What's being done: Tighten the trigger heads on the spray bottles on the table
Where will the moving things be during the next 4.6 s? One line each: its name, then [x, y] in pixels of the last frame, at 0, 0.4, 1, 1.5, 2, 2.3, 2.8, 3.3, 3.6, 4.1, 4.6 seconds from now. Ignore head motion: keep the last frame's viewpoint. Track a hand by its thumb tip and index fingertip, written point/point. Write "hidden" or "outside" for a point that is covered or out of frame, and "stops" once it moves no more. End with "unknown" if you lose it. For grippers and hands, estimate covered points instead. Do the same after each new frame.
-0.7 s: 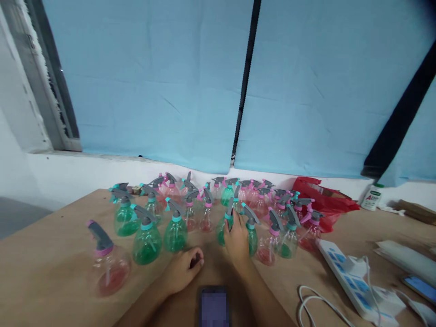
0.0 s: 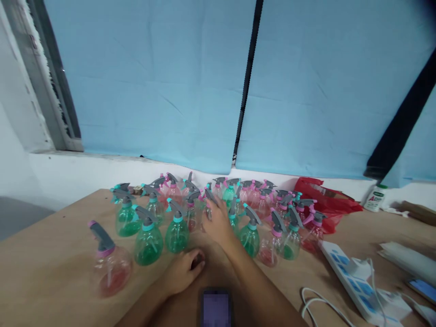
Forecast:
pink spray bottle with pink trigger: [208, 212] [210, 215] [221, 250] [220, 254] [221, 254] [221, 255] [222, 253] [213, 246] [201, 229] [209, 217] [210, 218]
left hand: [203, 262]/[204, 263] [202, 264]/[205, 264] [203, 262]/[202, 268] [203, 263]/[205, 266] [203, 264]/[205, 266] [204, 264]/[206, 267] [203, 265]/[205, 267] [198, 261]/[201, 263] [189, 250]/[193, 237] [187, 245]/[183, 231] [190, 245]/[184, 230]
right hand: [207, 213]/[204, 200] [210, 212]/[206, 200] [222, 229]/[224, 221] [217, 237]/[211, 236] [219, 239]/[212, 239] [219, 241]/[212, 241] [220, 241]/[212, 239] [214, 226]/[213, 223] [207, 205]/[206, 204] [214, 201]/[213, 195] [217, 203]/[214, 194]

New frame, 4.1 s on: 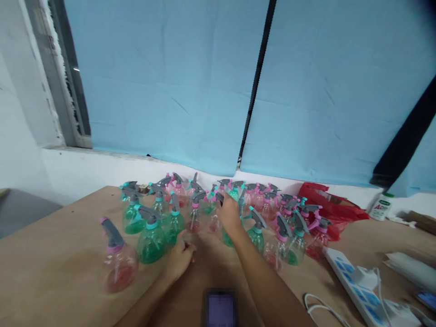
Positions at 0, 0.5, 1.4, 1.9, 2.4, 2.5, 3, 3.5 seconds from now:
pink spray bottle with pink trigger: [216, 217] [217, 218] [226, 209] stops
pink spray bottle with pink trigger: [195, 214] [195, 214] [200, 221] [206, 239] [213, 243] [217, 245] [225, 252] [226, 255]
left hand: [192, 245]/[188, 231] [195, 245]/[189, 230] [197, 243]/[186, 228] [208, 251]/[201, 230] [205, 243]/[205, 237] [204, 242]/[204, 238] [208, 248]/[207, 245] [210, 250]/[203, 262]
right hand: [219, 202]/[218, 195] [223, 204]/[220, 195] [208, 205]/[199, 203] [217, 221]/[202, 217] [213, 225]/[209, 219] [214, 230]/[209, 224] [224, 239]/[218, 236] [224, 238]/[219, 236]

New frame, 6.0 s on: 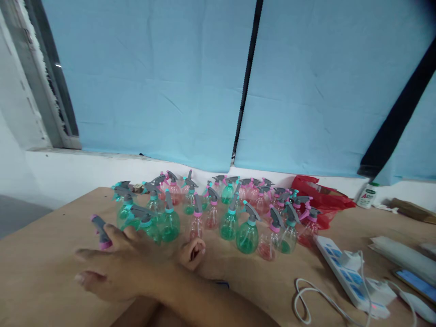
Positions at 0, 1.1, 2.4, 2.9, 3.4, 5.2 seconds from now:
pink spray bottle with pink trigger: [107, 250] [214, 234] [222, 244] [222, 244] [220, 244] [128, 250]
green spray bottle with teal trigger: [148, 233] [148, 233] [148, 233] [148, 233] [148, 233] [197, 246]
left hand: [204, 251]/[204, 251] [200, 247]/[200, 248] [204, 247]/[203, 249] [204, 248]/[203, 250] [204, 248]/[204, 250] [127, 263]/[116, 263]
right hand: [76, 280]/[77, 255] [209, 210]/[219, 198] [218, 230]/[211, 230] [218, 229]/[213, 229] [216, 228]/[211, 227] [190, 219]/[185, 217]

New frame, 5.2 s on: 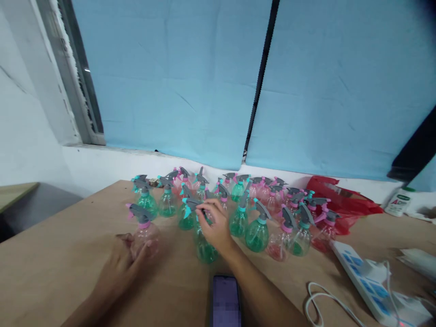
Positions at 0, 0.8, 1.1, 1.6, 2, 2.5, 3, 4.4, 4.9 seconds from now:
green spray bottle with teal trigger: [206, 238] [224, 241] [226, 244] [228, 244] [228, 243] [227, 244] [227, 243] [185, 241] [171, 229]
left hand: [143, 247]/[134, 246] [199, 244]/[200, 246] [200, 244]/[201, 248] [202, 246]/[202, 250] [202, 246]/[202, 251] [202, 246]/[202, 250] [199, 243]/[200, 250] [188, 249]/[185, 230] [171, 233]/[164, 217]
right hand: [200, 212]/[196, 209] [222, 223]/[217, 214] [225, 225]/[218, 225] [227, 225]/[220, 221] [226, 228]/[220, 226] [227, 226]/[221, 226] [224, 227]/[220, 228] [194, 243]/[186, 226] [187, 204]/[179, 190]

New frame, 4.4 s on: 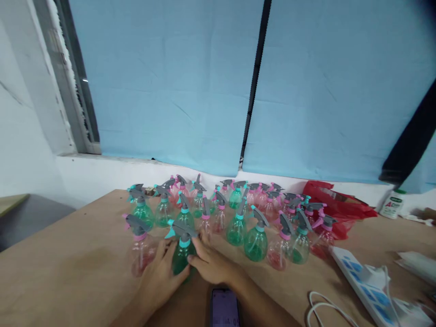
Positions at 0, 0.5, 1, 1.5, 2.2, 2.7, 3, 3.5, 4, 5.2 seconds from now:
green spray bottle with teal trigger: [183, 253] [169, 240] [166, 237] [163, 235] stops
green spray bottle with teal trigger: [185, 218] [182, 221] [184, 225] [208, 251] [223, 249] [227, 251] [226, 250] [225, 250] [225, 249] [185, 227]
left hand: [186, 260]/[182, 240] [168, 244]/[161, 227] unknown
right hand: [192, 255]/[184, 237] [185, 213]/[177, 198] [189, 219]/[181, 205] [214, 231]/[208, 227] [219, 233]/[222, 230] [223, 235]/[219, 235] [223, 236]/[219, 235] [223, 235]/[217, 234] [222, 234]/[216, 234] [188, 206]/[188, 203]

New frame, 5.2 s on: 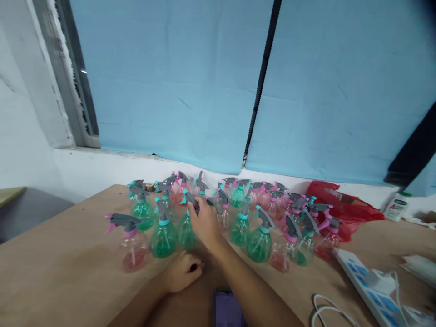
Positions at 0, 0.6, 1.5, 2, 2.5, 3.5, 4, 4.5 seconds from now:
pink spray bottle with pink trigger: hidden hidden [217, 239] [224, 245] [225, 247] [224, 247] [214, 234] [206, 225]
left hand: [201, 267]/[191, 277] [202, 266]/[192, 276] [201, 244]/[197, 257] [203, 246]/[200, 260] [205, 249]/[201, 262] [207, 252]/[202, 264] [207, 254]/[201, 267] [208, 258]/[202, 270]
right hand: [190, 204]/[191, 201] [197, 207]/[196, 199] [213, 224]/[206, 214] [222, 231]/[216, 231] [223, 228]/[215, 224] [221, 230]/[214, 228] [211, 218]/[211, 207] [206, 211]/[211, 200]

